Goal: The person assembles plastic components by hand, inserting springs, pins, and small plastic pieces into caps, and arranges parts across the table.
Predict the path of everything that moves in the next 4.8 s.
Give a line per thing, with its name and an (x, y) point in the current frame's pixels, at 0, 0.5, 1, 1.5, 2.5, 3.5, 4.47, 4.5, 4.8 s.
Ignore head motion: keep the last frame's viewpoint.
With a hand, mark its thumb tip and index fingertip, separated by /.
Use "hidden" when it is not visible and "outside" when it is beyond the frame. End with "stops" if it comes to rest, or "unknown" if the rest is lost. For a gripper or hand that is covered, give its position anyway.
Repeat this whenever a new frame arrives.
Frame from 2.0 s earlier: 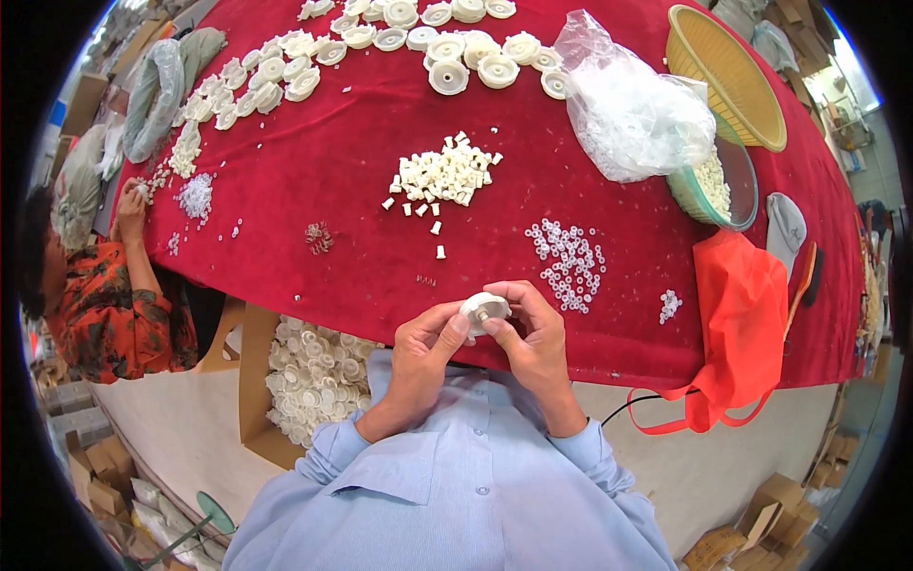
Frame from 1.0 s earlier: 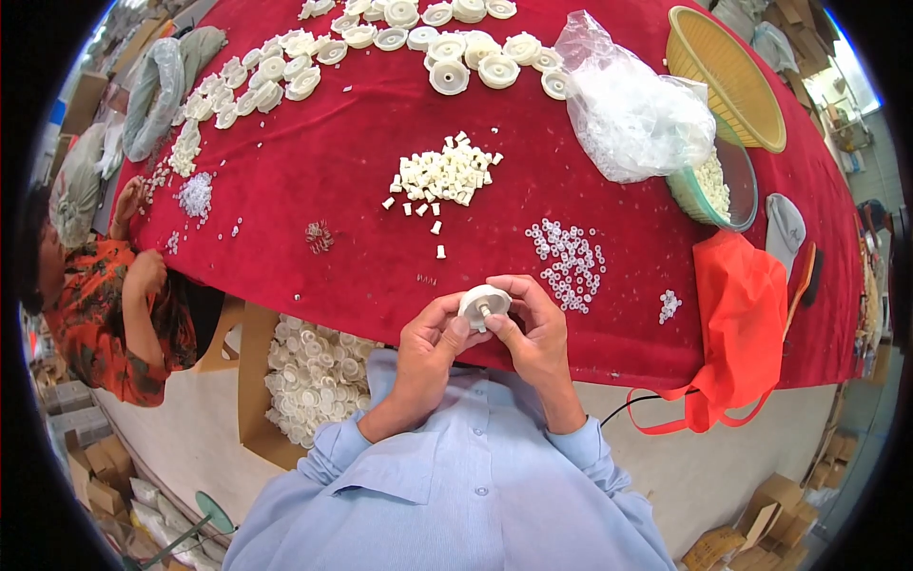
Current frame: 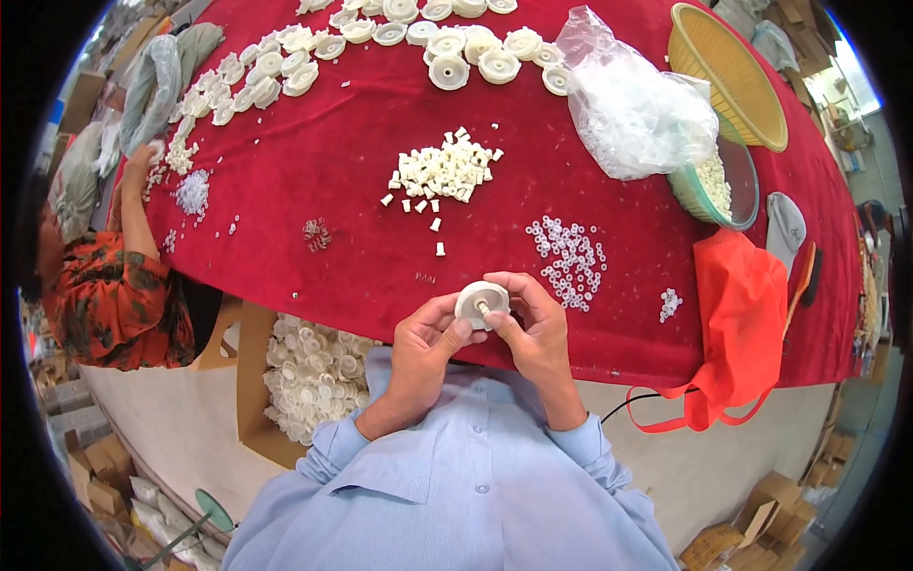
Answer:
white plastic cap: (482, 303) (485, 305) (462, 319) (451, 317) (451, 390) (447, 405) (439, 393) stops
small translucent washer: hidden hidden hidden hidden (462, 362) (455, 382) (444, 370) (444, 370) hidden
left hand: (468, 319)/(474, 294) (474, 325)/(477, 295) (462, 319)/(459, 301) (453, 315)/(448, 294) (441, 374)/(443, 369) (439, 387)/(448, 378) (450, 369)/(439, 352) (448, 368)/(439, 353) (439, 374)/(434, 364)
right hand: (486, 313)/(488, 285) (486, 308)/(489, 286) (491, 338)/(487, 310) (595, 230)/(596, 219) (472, 355)/(468, 345) (468, 381)/(459, 373) stops

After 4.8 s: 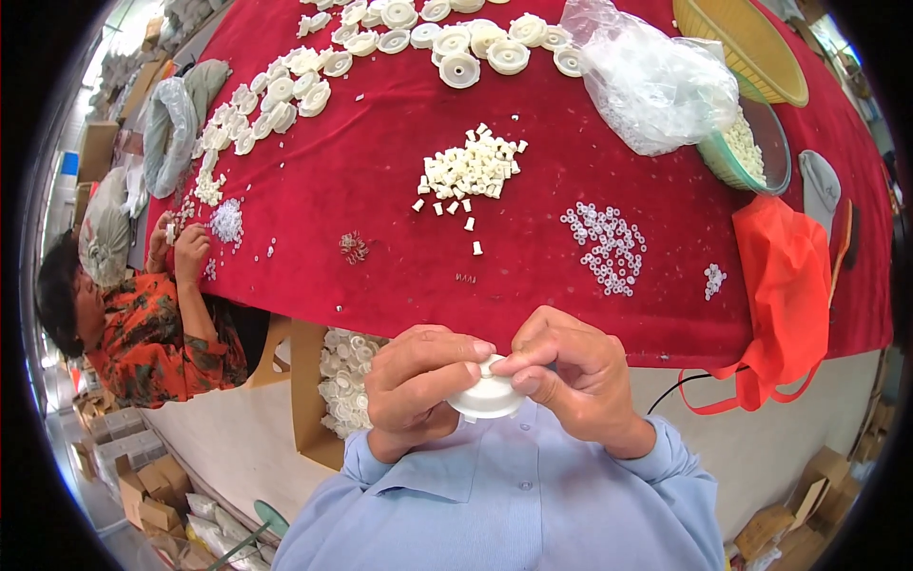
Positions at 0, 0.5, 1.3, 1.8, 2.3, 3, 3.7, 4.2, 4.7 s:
small cream plastic pin: (478, 247) (478, 247) (488, 267) (494, 280) (493, 302) (500, 322) (587, 301) (604, 289) (593, 283)
small metal spring: (465, 278) (465, 278) (465, 278) (471, 284) (482, 302) (530, 298) (580, 294) (596, 282) (584, 277)
left hand: (483, 374)/(476, 365) (483, 381)/(471, 382) (435, 306)/(432, 281) (464, 291)/(461, 280) (474, 303)/(474, 294) (488, 309)/(495, 314) (550, 251)/(543, 251) (550, 227)/(548, 219) (415, 148)/(404, 139)
right hand: (505, 382)/(497, 370) (507, 389)/(509, 367) (483, 264)/(477, 247) (503, 281)/(500, 272) (502, 304)/(507, 289) (502, 326)/(510, 319) (571, 311)/(581, 303) (587, 300)/(597, 292) (581, 294)/(590, 284)

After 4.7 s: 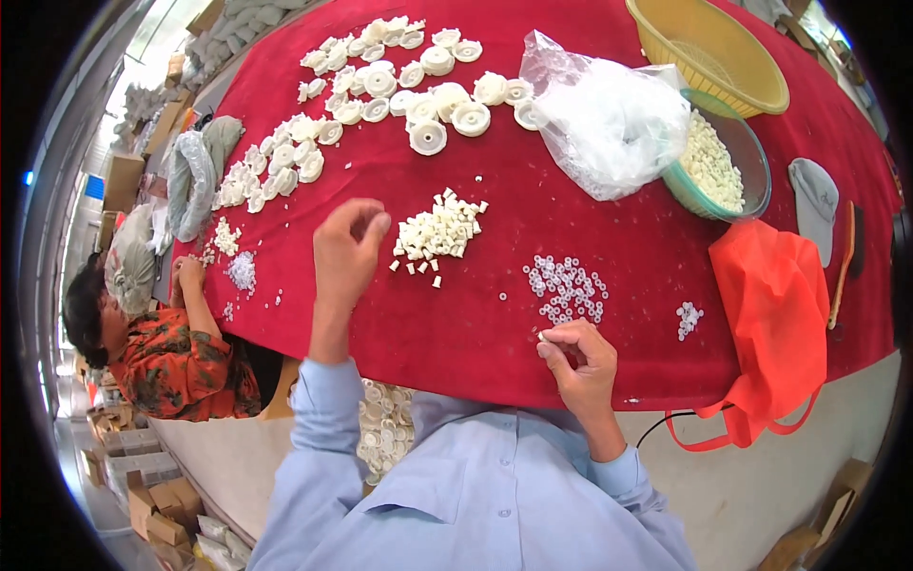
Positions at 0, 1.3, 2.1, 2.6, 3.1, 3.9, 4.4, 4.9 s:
white plastic cap: (471, 118) (342, 139) (469, 339) (476, 343) (479, 348) (490, 363) (492, 357) (492, 352)
small cream plastic pin: (542, 335) (537, 342) (491, 364) (475, 358) (481, 363) (488, 371) (487, 366) (485, 361)
left hand: (385, 218)/(377, 210) (351, 146)/(353, 121) (469, 338)/(462, 319) (472, 353)/(470, 331) (473, 365)/(472, 340) (481, 380)/(486, 355) (479, 375)/(489, 351) (479, 371)/(488, 345)
right hand: (541, 344)/(548, 334) (539, 348)/(543, 340) (493, 371)/(498, 358) (478, 365)/(483, 356) (487, 367)/(487, 358) (492, 376)/(490, 348) (490, 370)/(491, 341) (487, 365)/(487, 336)

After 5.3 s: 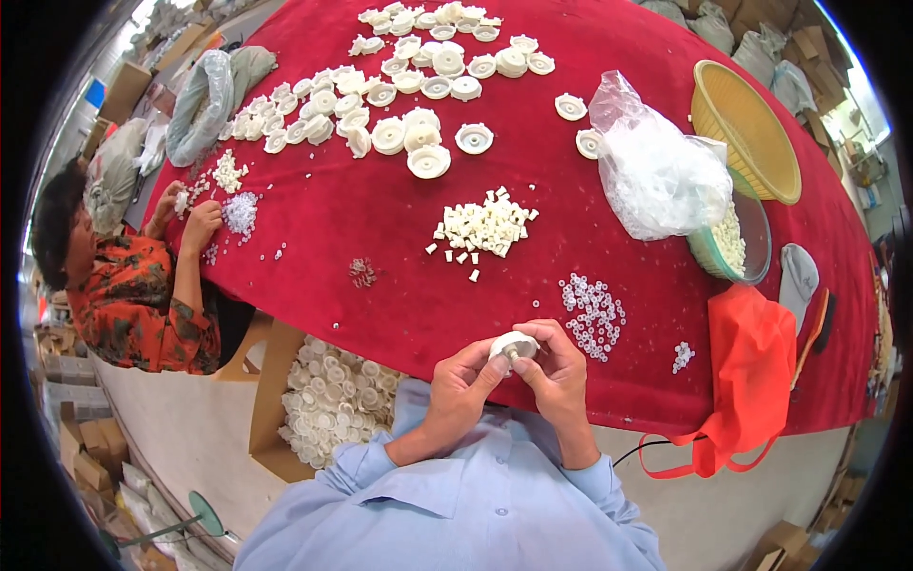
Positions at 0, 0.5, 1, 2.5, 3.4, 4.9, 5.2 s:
white plastic cap: (514, 348) (515, 343) (503, 333) (504, 353) (470, 353) (468, 400) (469, 399)
small translucent washer: (536, 303) (536, 303) (536, 303) (536, 303) (531, 311) (472, 385) (472, 385)
left hand: (504, 360)/(513, 339) (504, 352)/(513, 337) (484, 335)/(503, 325) (505, 365)/(504, 338) (468, 351)/(463, 334) (465, 387)/(468, 375) (459, 383)/(465, 375)
right hand: (512, 358)/(516, 330) (514, 353)/(534, 323) (517, 349)/(521, 337) (511, 357)/(520, 338) (533, 322)/(535, 316) (475, 423)/(471, 380) (474, 418)/(473, 381)

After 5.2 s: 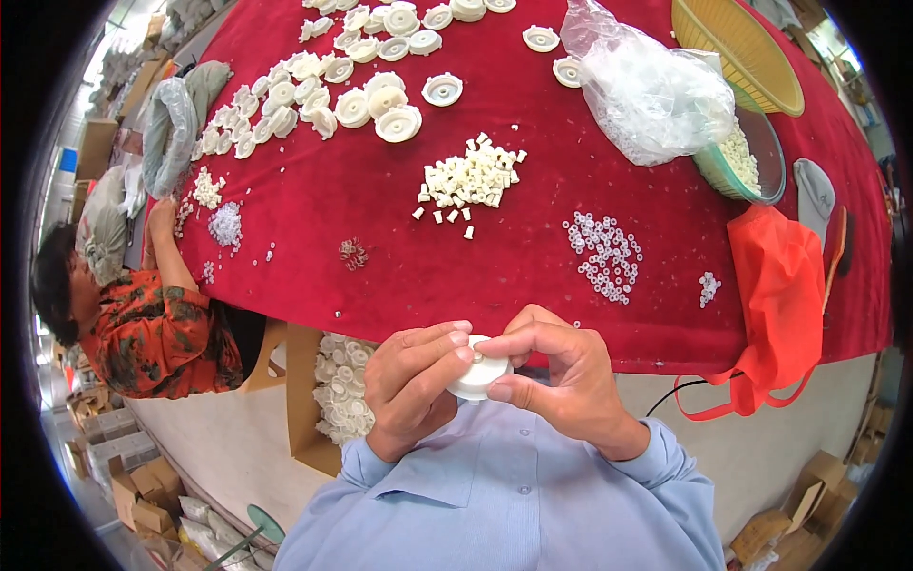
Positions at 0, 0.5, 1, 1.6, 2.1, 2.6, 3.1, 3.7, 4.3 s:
small cream plastic pin: (468, 231) (468, 231) (468, 231) hidden hidden hidden hidden (489, 257) (475, 281)
tangled bunch of metal springs: (352, 254) (352, 254) (352, 254) (355, 252) (374, 241) (381, 247) (447, 267) (443, 275) (458, 286)
left hand: (468, 352)/(468, 344) (474, 357)/(470, 350) (368, 350)/(354, 333) (349, 259)/(340, 255) (365, 251)/(360, 236) (393, 261)/(385, 254) (450, 269)/(446, 258) (442, 276)/(437, 265) (461, 295)/(456, 280)
right hand: (487, 389)/(480, 349) (484, 383)/(489, 359) (488, 267)/(486, 239) (481, 257)/(483, 248) (483, 263)/(486, 253) (494, 268)/(486, 257) (465, 265)/(462, 259) (487, 263)/(479, 246) (487, 277)/(480, 270)

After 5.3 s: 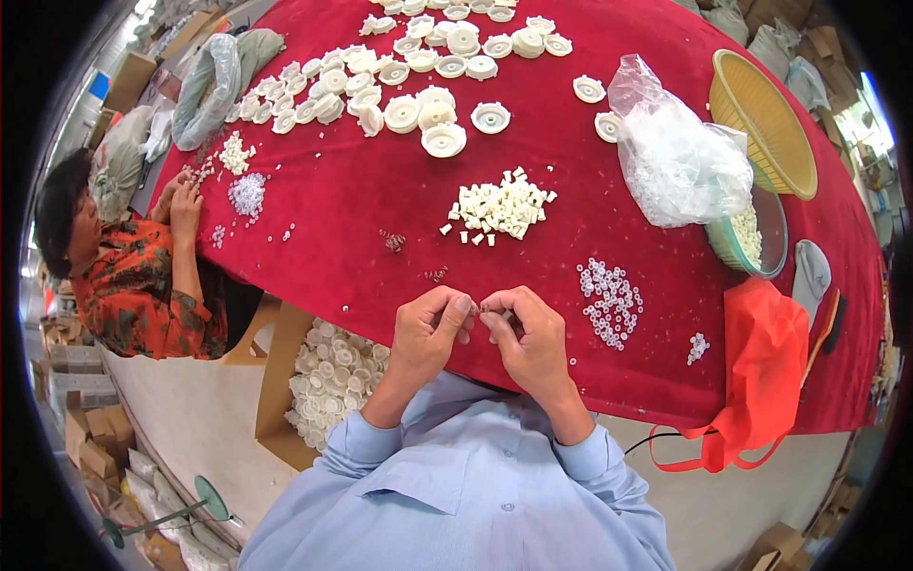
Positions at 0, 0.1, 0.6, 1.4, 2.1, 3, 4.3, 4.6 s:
white plastic cap: (444, 140) (444, 140) (444, 140) (444, 140) (444, 140) (444, 140) (443, 218) (521, 333)
small cream plastic pin: hidden hidden hidden (516, 315) (509, 340) (611, 357) (579, 347) (575, 351)
tangled bunch of metal springs: (476, 308) (476, 308) (460, 294) (436, 273) stops
small metal spring: hidden hidden hidden (499, 319) (500, 341) (607, 349) (572, 339) (570, 342)
left hand: (465, 297)/(469, 314) (464, 293)/(468, 304) (467, 297)/(467, 293) (493, 325)/(490, 310) (494, 332)/(498, 334) (512, 294)/(510, 288) (437, 236)/(439, 234) (531, 342)/(512, 336)
right hand: (487, 315)/(489, 307) (486, 315)/(489, 306) (489, 310)/(490, 304) (520, 316)/(514, 307) (508, 343)/(513, 328) (610, 361)/(618, 361) (578, 353)/(585, 351) (574, 356)/(582, 353)

